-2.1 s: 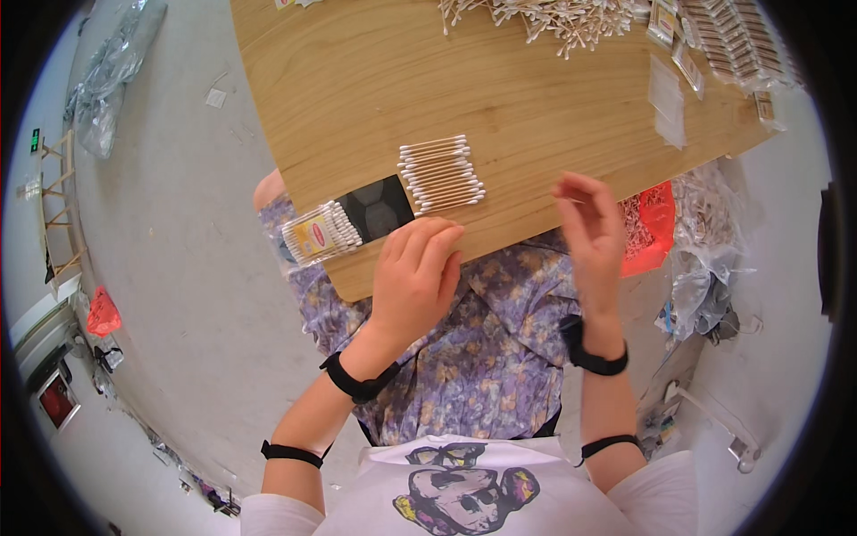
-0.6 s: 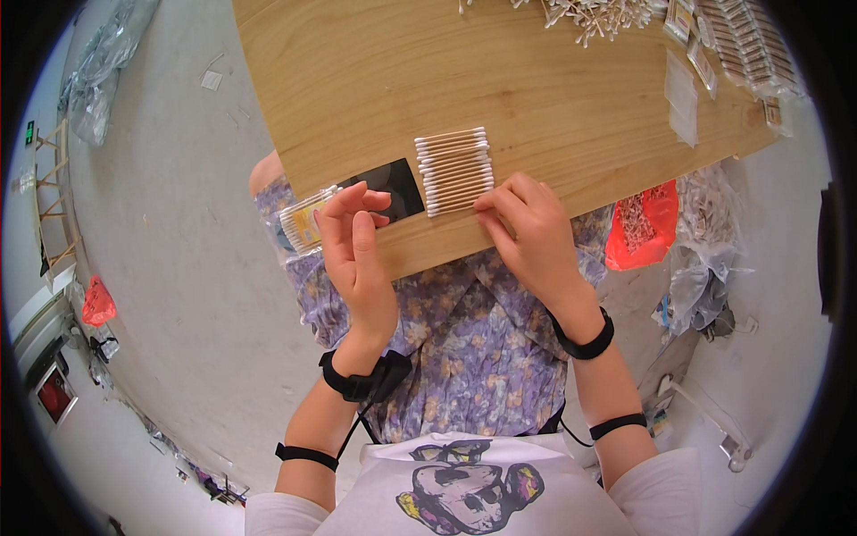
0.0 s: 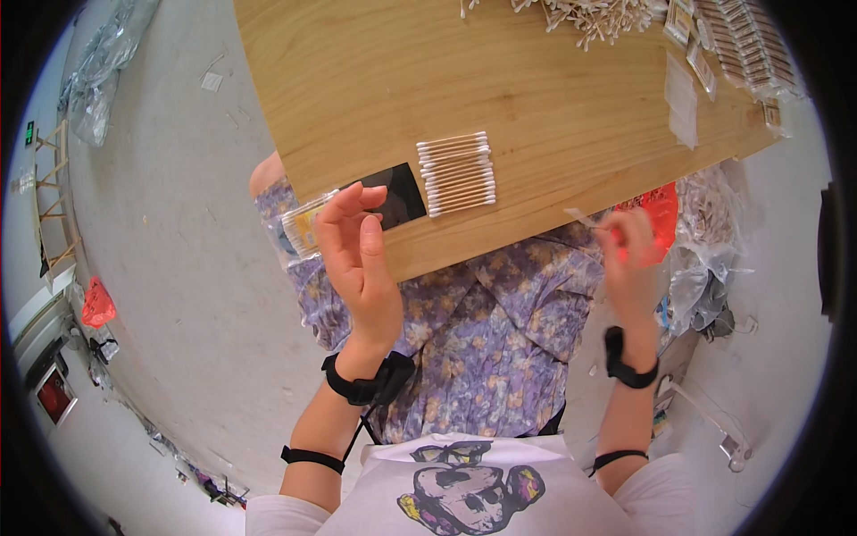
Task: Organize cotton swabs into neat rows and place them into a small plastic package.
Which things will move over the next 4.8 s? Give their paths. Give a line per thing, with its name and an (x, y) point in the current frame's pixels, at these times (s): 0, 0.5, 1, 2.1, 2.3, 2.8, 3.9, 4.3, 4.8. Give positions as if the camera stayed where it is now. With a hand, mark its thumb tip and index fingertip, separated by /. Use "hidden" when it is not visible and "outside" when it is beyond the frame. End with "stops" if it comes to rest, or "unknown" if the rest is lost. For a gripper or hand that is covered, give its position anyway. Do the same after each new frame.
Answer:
single cotton swab: hidden hidden hidden hidden (491, 155) (673, 232) hidden hidden hidden
single cotton swab: hidden hidden hidden hidden hidden hidden (501, 161) (544, 177) (615, 198)
left hand: (367, 219)/(363, 182) (498, 219)/(460, 141) (362, 157)/(373, 108) unknown
right hand: (599, 238)/(607, 232) (627, 213)/(633, 197) (564, 129)/(523, 95) (494, 151)/(492, 147) (524, 152)/(523, 145) (683, 247)/(683, 241) (536, 168)/(539, 161) (566, 209)/(562, 202) (621, 234)/(619, 220)

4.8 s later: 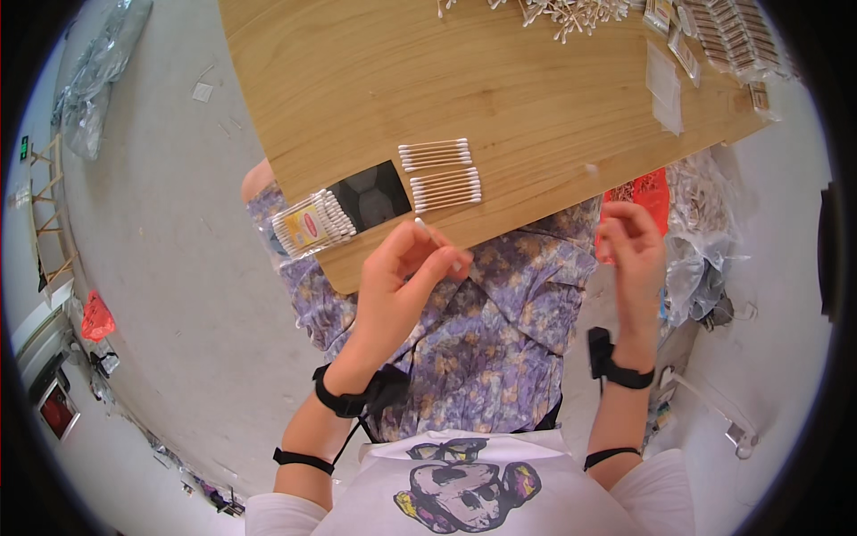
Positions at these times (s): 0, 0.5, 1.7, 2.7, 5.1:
single cotton swab: (438, 244) (450, 228) hidden hidden hidden
left hand: (451, 254)/(447, 253) (432, 241)/(432, 234) (359, 151)/(363, 106) unknown
right hand: (608, 223)/(605, 209) (610, 223)/(615, 197) (535, 119)/(491, 89) (507, 185)/(489, 189) (497, 158)/(479, 145)

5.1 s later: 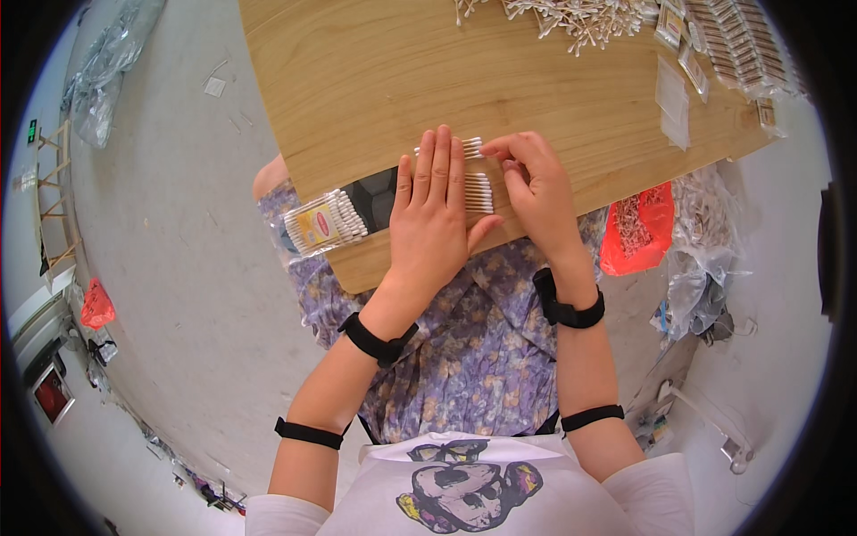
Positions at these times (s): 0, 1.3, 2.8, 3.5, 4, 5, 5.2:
row of cotton swabs: hidden (439, 187) (441, 185) (425, 194) (429, 195) (377, 205) (368, 208)
small plastic swab package: (321, 224) (321, 224) (321, 224) (321, 224) (321, 224) (347, 215) (346, 215)
pair of cotton swabs: (458, 143) (496, 107) stops
right hand: (509, 166)/(491, 153) (465, 140)/(480, 97) (524, 147)/(492, 117) (432, 147)/(419, 97) (439, 147)/(412, 102) (374, 158)/(355, 116) (363, 162)/(344, 122)

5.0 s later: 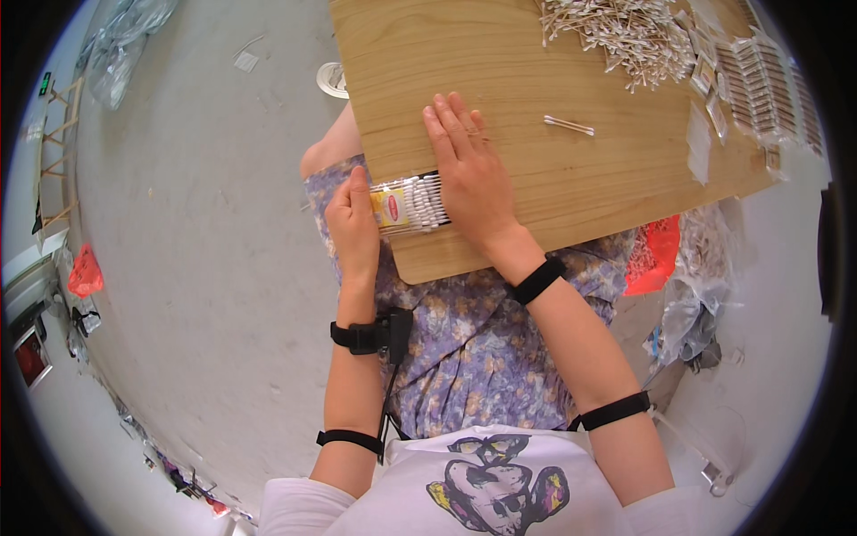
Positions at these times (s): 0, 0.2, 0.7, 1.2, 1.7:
small plastic swab package: (398, 206) (397, 206) (390, 207) (388, 208) (369, 212)
left hand: (357, 169)/(379, 187) (356, 171)/(378, 186) (364, 168)/(374, 185) (389, 238)/(385, 183) (388, 211)/(365, 186)
right hand: (442, 153)/(431, 109) (432, 155)/(420, 113) (389, 152)/(379, 115) (434, 167)/(410, 133) (491, 178)/(469, 144)

